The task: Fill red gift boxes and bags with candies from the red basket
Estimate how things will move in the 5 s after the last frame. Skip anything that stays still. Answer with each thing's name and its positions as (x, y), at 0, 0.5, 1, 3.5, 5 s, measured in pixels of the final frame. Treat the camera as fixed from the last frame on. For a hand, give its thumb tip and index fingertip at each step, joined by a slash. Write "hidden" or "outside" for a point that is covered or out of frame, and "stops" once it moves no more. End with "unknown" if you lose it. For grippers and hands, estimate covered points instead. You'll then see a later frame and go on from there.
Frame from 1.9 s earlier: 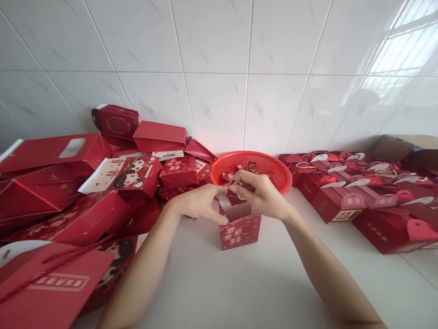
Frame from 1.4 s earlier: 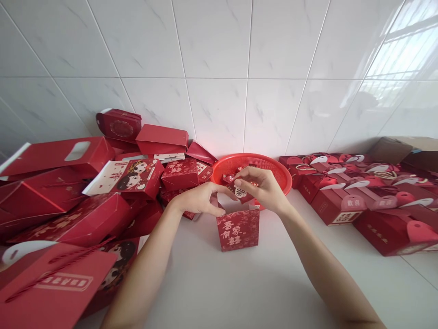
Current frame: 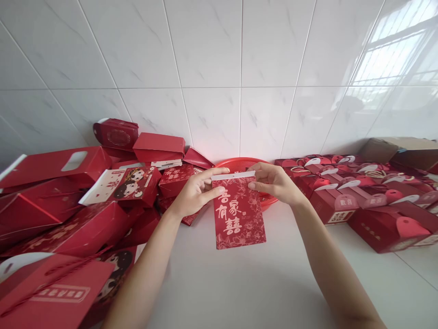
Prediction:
red gift box with cord handles: (51, 294) (51, 294) (51, 294) (51, 294) (240, 244)
red gift bag with pink picture panel: hidden hidden hidden outside (124, 327)
left hand: (226, 189)/(230, 172) (227, 189)/(231, 181) (230, 194)/(234, 182) (236, 202)/(237, 202) (259, 266)/(259, 272)
right hand: (249, 186)/(248, 179) (249, 185)/(246, 180) (247, 183)/(246, 188) (345, 182)/(343, 179) (268, 238)/(263, 235)

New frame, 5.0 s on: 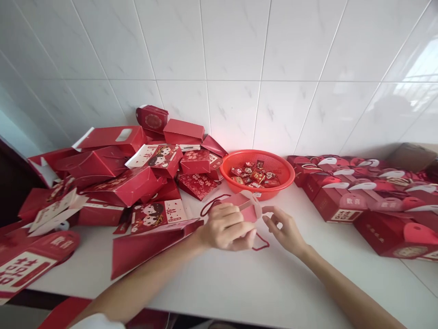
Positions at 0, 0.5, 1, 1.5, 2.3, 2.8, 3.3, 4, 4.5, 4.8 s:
red gift box with cord handles: (238, 212) (248, 213) (241, 213) (239, 216) (236, 220) (243, 216) stops
red gift bag with pink picture panel: (151, 245) (213, 201) stops
left hand: (251, 229)/(250, 233) (237, 200)/(242, 200) (251, 200)/(254, 185) (240, 203)/(250, 202) (218, 215)/(231, 200) (232, 207)/(235, 195) (235, 179)/(235, 181) (241, 171)/(244, 172) (247, 195)/(249, 192) (250, 192)/(249, 190)
right hand: (265, 216)/(261, 215) (268, 214)/(261, 202) (249, 203)/(245, 202) (260, 207)/(257, 206) (260, 208)/(248, 196) (269, 185)/(262, 187) (252, 195)/(239, 181) (252, 170)/(250, 169) (256, 162)/(256, 163) (257, 160)/(256, 160)

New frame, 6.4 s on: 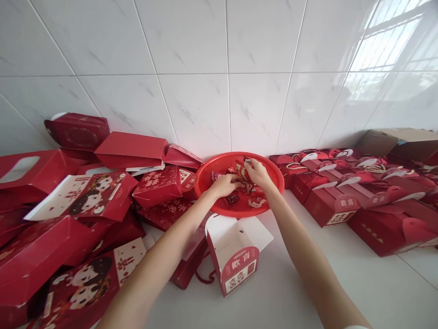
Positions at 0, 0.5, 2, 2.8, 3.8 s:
handful of wrapped candies: (242, 168) (244, 170) (247, 168) (254, 167) (254, 163)
left hand: (239, 183)/(241, 183) (236, 175)/(237, 182) (235, 212)/(242, 208) (236, 181)/(235, 190) (252, 162)/(245, 169)
right hand: (245, 163)/(247, 169) (247, 163)/(250, 169) (247, 164)/(251, 162) (255, 159)/(260, 160) (256, 155)/(261, 157)

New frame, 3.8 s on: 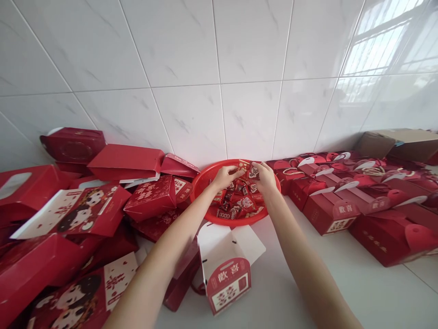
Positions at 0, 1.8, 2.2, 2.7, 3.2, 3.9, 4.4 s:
left hand: (246, 170)/(241, 177) (232, 193)/(235, 197) (237, 194)/(243, 184) (238, 193)/(244, 182) (237, 192)/(242, 190) (237, 187)/(245, 185) (232, 176)/(235, 167)
right hand: (251, 163)/(256, 165) (255, 161)/(256, 164) (256, 162)/(258, 164) (256, 160)/(258, 162) (256, 160)/(258, 162) (256, 159)/(257, 160) (250, 153)/(253, 161)

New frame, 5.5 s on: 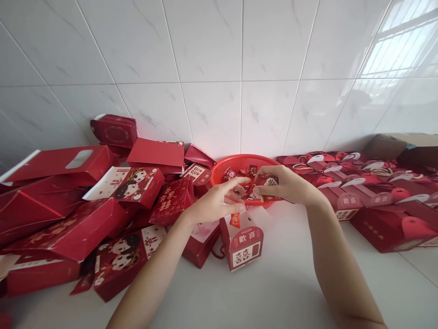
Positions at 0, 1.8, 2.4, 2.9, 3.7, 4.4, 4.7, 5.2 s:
red gift box with cord handles: (242, 239) (243, 243) (243, 244) (241, 249) (244, 249) (243, 253) (244, 251) (245, 249)
handful of wrapped candies: (266, 184) (236, 251) (236, 251) (236, 251) hidden hidden hidden hidden
left hand: (246, 206)/(251, 181) (231, 259)/(240, 231) (233, 258)/(235, 233) (237, 250)/(237, 221) (233, 234)/(243, 210) (253, 244)/(234, 248) (244, 245)/(238, 241) (244, 244)/(242, 231)
right hand: (254, 189)/(258, 190) (238, 214)/(233, 211) (255, 231)/(257, 222) unknown

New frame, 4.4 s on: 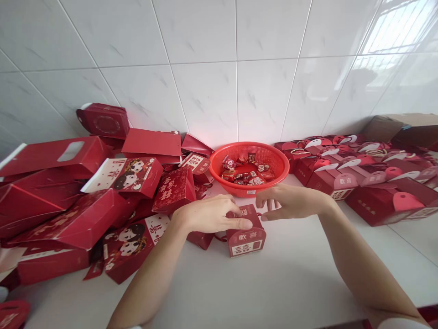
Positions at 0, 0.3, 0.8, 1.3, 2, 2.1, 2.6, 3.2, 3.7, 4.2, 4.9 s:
red gift box with cord handles: (245, 233) (245, 232) (246, 229) (250, 224) (256, 218) (257, 218) (258, 215) (336, 205) (361, 205) (361, 210) (361, 210)
red gift bag with pink picture panel: (201, 239) (201, 239) (201, 239) (201, 239) (201, 239) (201, 239) (201, 239) (201, 239) (201, 239) (201, 239) (208, 226)
left hand: (255, 224)/(236, 229) (246, 226)/(239, 223) (245, 225)/(243, 214) (245, 221)/(250, 200) (264, 197)/(266, 172) (267, 203)/(269, 173) (257, 209)/(250, 203) (256, 197)/(255, 195) (251, 196)/(248, 192) (220, 193)/(218, 190) (220, 219)/(218, 202)
right hand: (262, 218)/(260, 215) (262, 221)/(256, 216) (263, 209)/(269, 211) (252, 216)/(258, 219) (250, 199)/(260, 204) (251, 199)/(258, 205) (261, 194)/(270, 197) (350, 176)/(354, 183) (358, 180)/(363, 182) (362, 175)/(362, 173) (246, 216)/(244, 219)

